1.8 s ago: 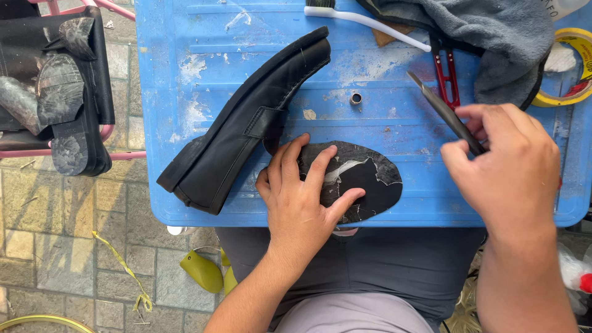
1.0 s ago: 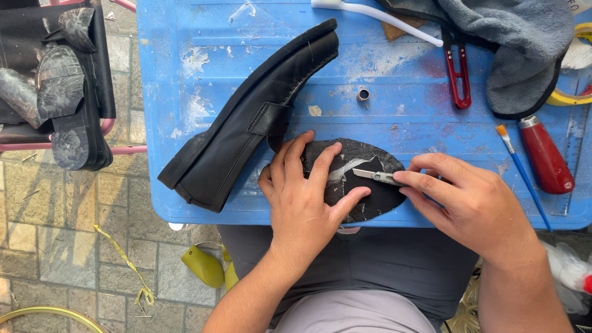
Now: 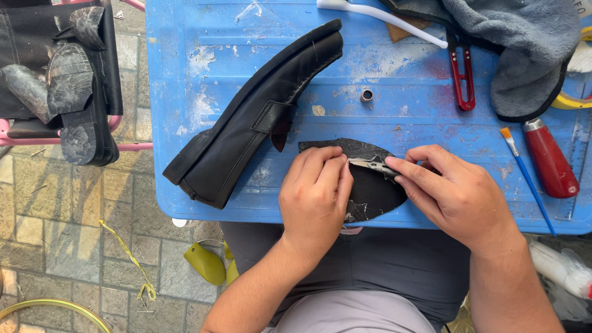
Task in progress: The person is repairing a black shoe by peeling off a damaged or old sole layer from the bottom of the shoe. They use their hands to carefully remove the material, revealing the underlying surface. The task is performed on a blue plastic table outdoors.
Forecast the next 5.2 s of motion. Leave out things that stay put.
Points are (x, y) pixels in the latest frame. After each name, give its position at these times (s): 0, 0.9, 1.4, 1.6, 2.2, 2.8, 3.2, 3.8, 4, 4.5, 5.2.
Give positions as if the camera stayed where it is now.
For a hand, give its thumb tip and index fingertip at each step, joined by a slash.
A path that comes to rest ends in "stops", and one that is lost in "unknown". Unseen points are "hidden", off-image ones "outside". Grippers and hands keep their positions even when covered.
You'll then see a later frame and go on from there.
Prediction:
black rubber half sole with peeling film: (359, 180) (364, 180) (360, 188) (358, 189) (356, 190) (353, 191) (353, 184) (358, 181) (360, 173) (344, 162) (345, 147)
grey and red utility knife: (398, 173) (451, 152) stops
left hand: (345, 163)/(343, 156) (336, 156)/(328, 161) (327, 146)/(320, 151) (322, 144)/(314, 149) (354, 198)/(334, 171) (332, 173)/(339, 157) (330, 170)/(323, 167) (375, 163)/(364, 161) (376, 169)/(367, 159) (373, 165)/(361, 173) (391, 151)/(355, 140)
right hand: (400, 182)/(391, 159) (359, 186)/(379, 136) (356, 188)/(369, 152) (356, 187)/(368, 158) (365, 187)/(367, 178) (358, 179)/(368, 170) (364, 172)/(380, 165) (363, 171)/(379, 162) (365, 170)/(377, 155) (361, 160)/(374, 148) (367, 144)/(377, 135)

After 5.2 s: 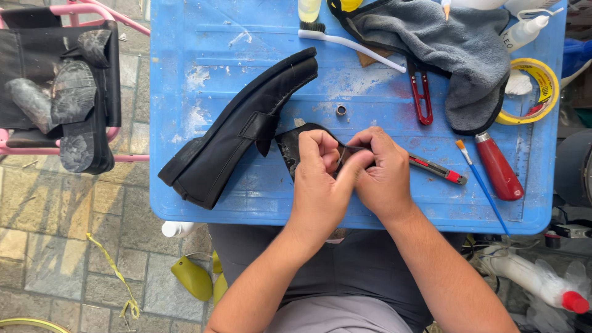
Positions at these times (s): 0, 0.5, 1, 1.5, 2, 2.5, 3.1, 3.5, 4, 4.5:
black rubber half sole with peeling film: (326, 155) (326, 156) (328, 153) (328, 153) (330, 150) (330, 149) (340, 162) (349, 173) (352, 186) (358, 171)
left hand: (364, 157)/(333, 148) (357, 159)/(350, 156) (357, 176)/(346, 180) (360, 177)/(341, 186) (371, 187)/(331, 181) (366, 173)/(368, 169) (336, 152)/(321, 139) (341, 156)/(332, 152) (331, 161)/(327, 153) (340, 171)/(338, 154)
right hand: (345, 154)/(353, 146) (349, 155)/(356, 145) (347, 157)/(357, 143) (343, 156)/(357, 145) (345, 148)/(358, 145) (346, 148)/(358, 143) (354, 155)/(356, 145) (355, 185)/(358, 165) (360, 192)/(357, 167) (380, 185)/(379, 155)

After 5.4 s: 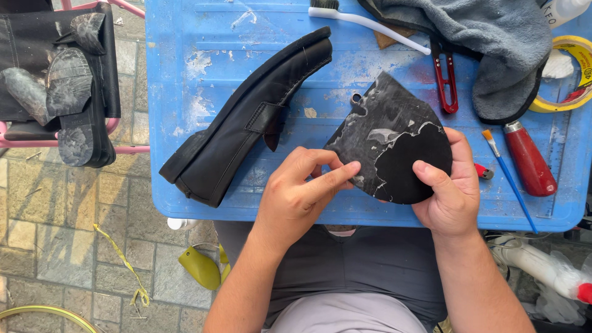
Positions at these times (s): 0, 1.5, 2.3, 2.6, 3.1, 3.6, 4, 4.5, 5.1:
black rubber half sole with peeling film: (388, 142) (388, 156) (382, 150) (380, 163) (402, 138) (416, 140) (422, 211) (386, 206) (381, 205)
left hand: (341, 184)/(361, 164) (338, 190)/(340, 179) (343, 189)/(342, 177) (329, 201)/(329, 202) (319, 174)/(326, 157) (346, 164)/(346, 138) (368, 180)/(374, 141) (368, 177)/(372, 155) (335, 153)/(339, 140)
right hand: (420, 166)/(431, 130) (411, 166)/(413, 137) (403, 164)/(408, 134) (395, 172)/(396, 145) (431, 167)/(446, 135) (445, 178)/(462, 155) (519, 217)/(433, 186) (401, 205)/(390, 178) (405, 192)/(398, 172)

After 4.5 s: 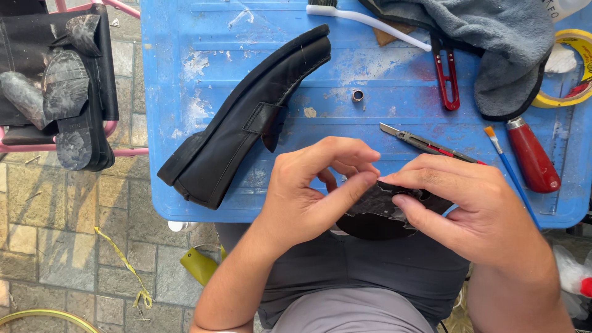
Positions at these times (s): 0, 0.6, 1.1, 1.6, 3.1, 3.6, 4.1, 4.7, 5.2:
black rubber half sole with peeling film: (385, 207) (380, 206) (380, 153) (324, 179) (332, 180) (328, 179) (336, 167) (351, 147) (345, 146)
left hand: (367, 178)/(370, 156) (333, 154)/(336, 141) (375, 222)/(355, 226) (350, 212)/(355, 199) (373, 207)/(376, 197) (369, 206)/(370, 199) (358, 197)/(377, 203) (383, 198)/(385, 179) (376, 187)/(375, 185)
right hand: (400, 205)/(389, 179) (405, 192)/(397, 172) (423, 178)/(429, 155) (430, 171)/(442, 153) (403, 212)/(387, 183) (419, 169)/(418, 144) (401, 184)/(392, 164) (390, 185)/(390, 178) (395, 183)/(383, 182)

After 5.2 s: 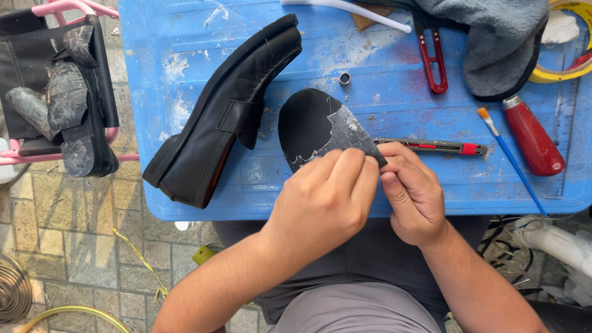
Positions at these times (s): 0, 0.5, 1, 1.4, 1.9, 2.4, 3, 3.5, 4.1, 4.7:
black rubber half sole with peeling film: (327, 139) (322, 139) (317, 137) (312, 138) (309, 138) (308, 139) (307, 141) (303, 147) stops
left hand: (360, 180)/(357, 178) (368, 172)/(363, 156) (357, 158)/(357, 148) (358, 176)/(356, 159) (356, 158)/(349, 148) (360, 156)/(351, 146) (366, 169)/(361, 145) (367, 149)/(358, 147) (360, 142)/(350, 140) (351, 137)/(342, 137)
right hand: (382, 174)/(372, 174) (370, 182)/(365, 182) (360, 176)/(358, 169) (361, 177)/(357, 172) (358, 176)/(353, 167) (363, 168)/(364, 147) (374, 152)/(376, 139) (373, 147)/(378, 137) (366, 162)/(388, 113) (366, 163)/(384, 123)

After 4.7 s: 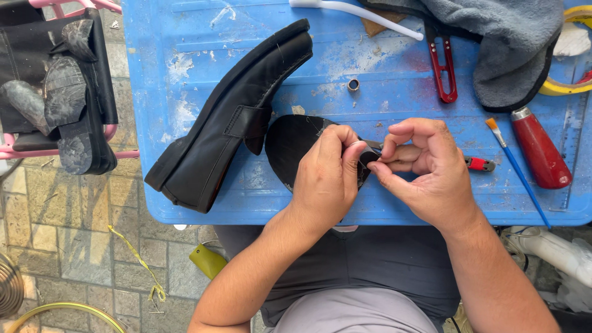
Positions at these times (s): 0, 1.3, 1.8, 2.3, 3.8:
black rubber half sole with peeling film: (311, 155) (328, 172) (320, 178) (327, 184) (338, 174)
left hand: (360, 143)/(351, 143) (318, 137)/(324, 141) (384, 204)/(350, 170) (365, 181)/(349, 177) (367, 178)/(348, 171)
right hand: (373, 169)/(394, 130) (379, 174)/(371, 155) (385, 176)/(381, 161) (387, 186)/(380, 171) (390, 184)/(390, 178)

